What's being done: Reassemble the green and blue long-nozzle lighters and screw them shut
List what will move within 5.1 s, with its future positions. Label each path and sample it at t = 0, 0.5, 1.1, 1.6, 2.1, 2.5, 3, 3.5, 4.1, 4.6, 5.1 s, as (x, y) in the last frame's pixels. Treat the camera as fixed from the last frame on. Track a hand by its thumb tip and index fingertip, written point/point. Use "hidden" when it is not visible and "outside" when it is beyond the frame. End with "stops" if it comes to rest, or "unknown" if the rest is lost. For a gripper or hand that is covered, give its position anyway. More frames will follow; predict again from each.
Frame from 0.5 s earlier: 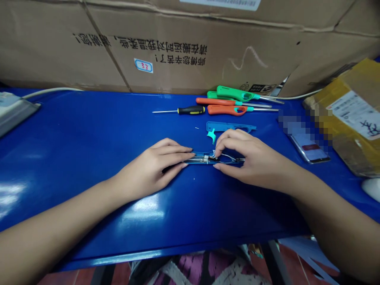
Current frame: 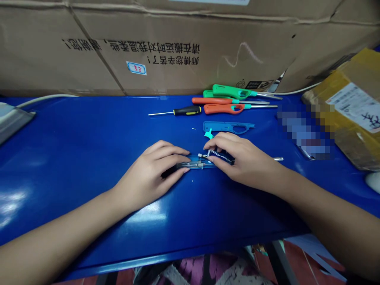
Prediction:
blue lighter casing half: (195, 164) (198, 172) (191, 178) (186, 176) (190, 175) (191, 174) (194, 173) (194, 173) (196, 158) (196, 159) (201, 161)
clear lighter fuel tank: (190, 165) (197, 186) (185, 168) (188, 164) (189, 167) (189, 162) (189, 163) (192, 167) (194, 167) stops
metal lighter nozzle with wired igniter: (229, 160) (220, 175) (218, 182) (206, 180) (206, 175) (224, 170) (227, 172) (222, 164) (219, 156) (220, 161) (220, 156)
left hand: (187, 170)/(193, 163) (180, 192)/(198, 189) (182, 166)/(187, 162) (188, 178)/(192, 157) (190, 180)/(194, 148) (187, 169)/(193, 158) (186, 170)/(192, 160) (189, 173)/(196, 164) (184, 169)/(196, 169) stops
right hand: (212, 157)/(206, 152) (211, 163)/(206, 162) (209, 172)/(206, 173) (201, 170)/(199, 171) (202, 168)/(200, 169) (205, 176)/(201, 169) (211, 159)/(208, 168) (214, 161)/(214, 163) (218, 153)/(214, 151) (214, 160)/(206, 159) (216, 151)/(215, 153)

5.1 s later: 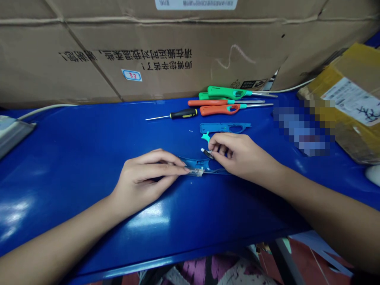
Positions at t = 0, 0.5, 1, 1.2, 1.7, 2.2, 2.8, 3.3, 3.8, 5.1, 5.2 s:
blue lighter casing half: (197, 164) (195, 156) (195, 156) (195, 156) (194, 152) (184, 168) (196, 164) (196, 166) (196, 164) (184, 174) (185, 174)
clear lighter fuel tank: (192, 171) (189, 169) (188, 170) (187, 166) (182, 162) (181, 158) (185, 171) (182, 164) (183, 160) (185, 163) (186, 163)
metal lighter nozzle with wired igniter: (217, 157) (223, 158) (243, 172) (244, 169) (226, 157) (227, 155) (228, 155) (225, 158) (224, 156) (222, 162) (223, 163)
left hand: (181, 173)/(192, 174) (183, 171)/(193, 168) (186, 175)/(192, 166) (184, 172)/(188, 163) (180, 165)/(183, 160) (179, 162)/(182, 154) (184, 173)/(188, 167) (182, 168)/(185, 163) (183, 162)/(182, 158) (182, 159)/(181, 164) (183, 160)/(182, 163)
right hand: (213, 153)/(212, 154) (215, 149)/(213, 153) (221, 155)/(214, 151) (234, 173)/(235, 167) (221, 161)/(223, 161) (222, 159)/(210, 154) (207, 155)/(208, 157) (211, 155)/(202, 158) (209, 152)/(200, 153) (206, 166)/(201, 167) (206, 164)/(203, 165)

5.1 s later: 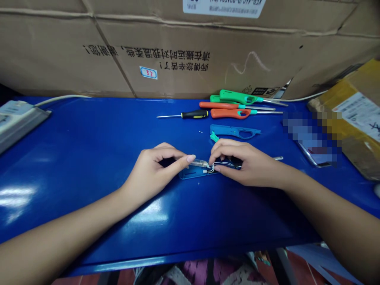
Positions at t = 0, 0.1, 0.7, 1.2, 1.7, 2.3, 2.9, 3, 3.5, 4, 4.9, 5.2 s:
blue lighter casing half: (196, 173) (197, 173) (203, 164) (203, 165) (202, 164) (206, 165) (204, 166) (204, 166) (202, 172) (200, 173) (199, 175) (201, 172)
clear lighter fuel tank: (196, 162) (197, 162) (197, 163) (198, 169) (200, 168) (200, 170) (200, 170) (200, 170) (200, 176) stops
metal lighter nozzle with wired igniter: (234, 165) (235, 165) (231, 162) (233, 163) (233, 163) (231, 159) (239, 170) (240, 170) (260, 164) (255, 162) (250, 161) (252, 161)
left hand: (194, 158)/(192, 163) (194, 159)/(192, 162) (194, 164)/(196, 157) (193, 174)/(199, 166) (192, 170)/(201, 165) (195, 170)/(200, 166) (196, 172)/(199, 167) (196, 173)/(198, 169) (199, 182)/(200, 174) (197, 180)/(199, 175) (197, 181)/(201, 174) (196, 179)/(202, 174)
right hand: (216, 167)/(211, 168) (216, 165)/(212, 166) (217, 160)/(217, 161) (217, 161)/(218, 165) (217, 165)/(214, 162) (216, 154)/(217, 158) (220, 177)/(213, 170) (221, 185)/(213, 172) (210, 178)/(203, 172) (209, 176)/(204, 174) (208, 177)/(205, 175) (208, 176)/(205, 171)

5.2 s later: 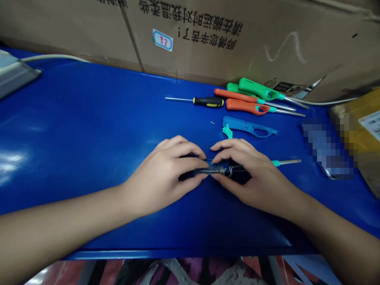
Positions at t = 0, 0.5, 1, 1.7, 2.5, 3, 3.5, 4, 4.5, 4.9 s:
blue lighter casing half: (210, 167) (212, 173) (211, 174) (211, 174) (215, 170) (216, 167) stops
clear lighter fuel tank: (209, 170) (213, 169) (213, 166) (214, 164) (211, 173) (212, 174) (215, 172) (218, 173) (216, 177) (212, 175)
metal lighter nozzle with wired igniter: (275, 163) (281, 162) (256, 166) (256, 166) (263, 169) (260, 169) (263, 166) (264, 166) (261, 166) (255, 169)
left hand: (204, 173)/(212, 169) (207, 174)/(220, 169) (208, 170)/(215, 165) (208, 168)/(214, 163) (209, 185)/(216, 168) (206, 181)/(216, 169) (205, 181)/(213, 170) (206, 182)/(212, 173) (208, 182)/(213, 179) (208, 179)/(212, 174)
right hand: (218, 172)/(216, 167) (224, 175)/(224, 174) (229, 170)/(229, 168) (225, 175)/(229, 172) (233, 168)/(227, 174) (231, 172)/(230, 178) (229, 170)/(229, 174) (232, 169)/(230, 171) (233, 168)/(228, 173) (235, 176)/(230, 176)

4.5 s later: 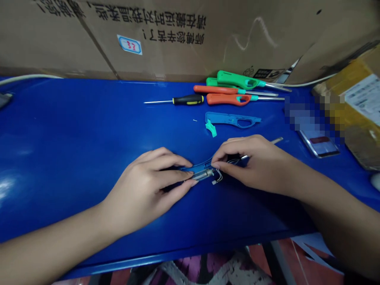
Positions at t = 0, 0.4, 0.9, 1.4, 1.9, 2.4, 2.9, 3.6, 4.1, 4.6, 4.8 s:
blue lighter casing half: (202, 167) (203, 165) (203, 171) (200, 169) (203, 169) (205, 170) (202, 160) (181, 149) (180, 153) (188, 159) (187, 160)
clear lighter fuel tank: (201, 175) (197, 173) (195, 182) (195, 178) (202, 183) (203, 180) (197, 173) (177, 157) (177, 162) (190, 175) (190, 177)
metal lighter nozzle with wired igniter: (243, 158) (239, 161) (237, 168) (239, 160) (232, 166) (245, 169) (247, 168) (235, 148) (234, 146) (233, 143) (233, 138)
left hand: (193, 182)/(198, 177) (192, 178)/(197, 173) (191, 191)/(196, 179) (189, 185)/(195, 176) (182, 196)/(201, 189) (183, 193)/(198, 186) (189, 183)/(200, 172) (184, 156)/(189, 143) (186, 159)/(190, 146) (194, 181)/(194, 148) (195, 187)/(188, 157)
right hand: (218, 163)/(213, 169) (220, 171)/(215, 172) (218, 181)/(217, 177) (215, 158)/(220, 158) (214, 154)/(213, 153) (227, 177)/(220, 181) (237, 159)/(229, 153) (223, 153)/(228, 157) (222, 150)/(229, 154) (225, 143)/(227, 145) (225, 144)/(220, 139)

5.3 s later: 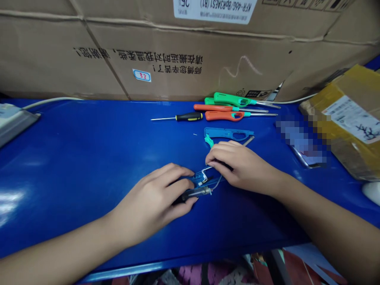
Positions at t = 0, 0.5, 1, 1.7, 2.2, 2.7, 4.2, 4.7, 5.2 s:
blue lighter casing half: (199, 179) (199, 179) (201, 178) (198, 178) (194, 182) (193, 176) (190, 177) (191, 177) (193, 176)
clear lighter fuel tank: (197, 192) (196, 193) (196, 191) (197, 188) (197, 180) (192, 171) (191, 179) (192, 179) (194, 178)
metal lighter nozzle with wired igniter: (228, 159) (228, 163) (228, 161) (243, 154) (242, 154) (246, 152) (244, 156) (245, 156) (247, 155)
left hand: (193, 198)/(196, 192) (193, 198)/(194, 192) (194, 196)/(193, 189) (193, 195)/(194, 187) (190, 189)/(198, 178) (186, 177)/(191, 163) (190, 186)/(193, 173) (191, 182)/(195, 174) (192, 180)/(197, 174)
right hand: (210, 164)/(208, 168) (206, 169)/(206, 172) (209, 161)/(206, 162) (209, 187)/(212, 187) (205, 183)/(200, 180) (206, 173)/(199, 172) (201, 180)/(195, 178) (199, 178)/(199, 178) (201, 178)/(198, 175)

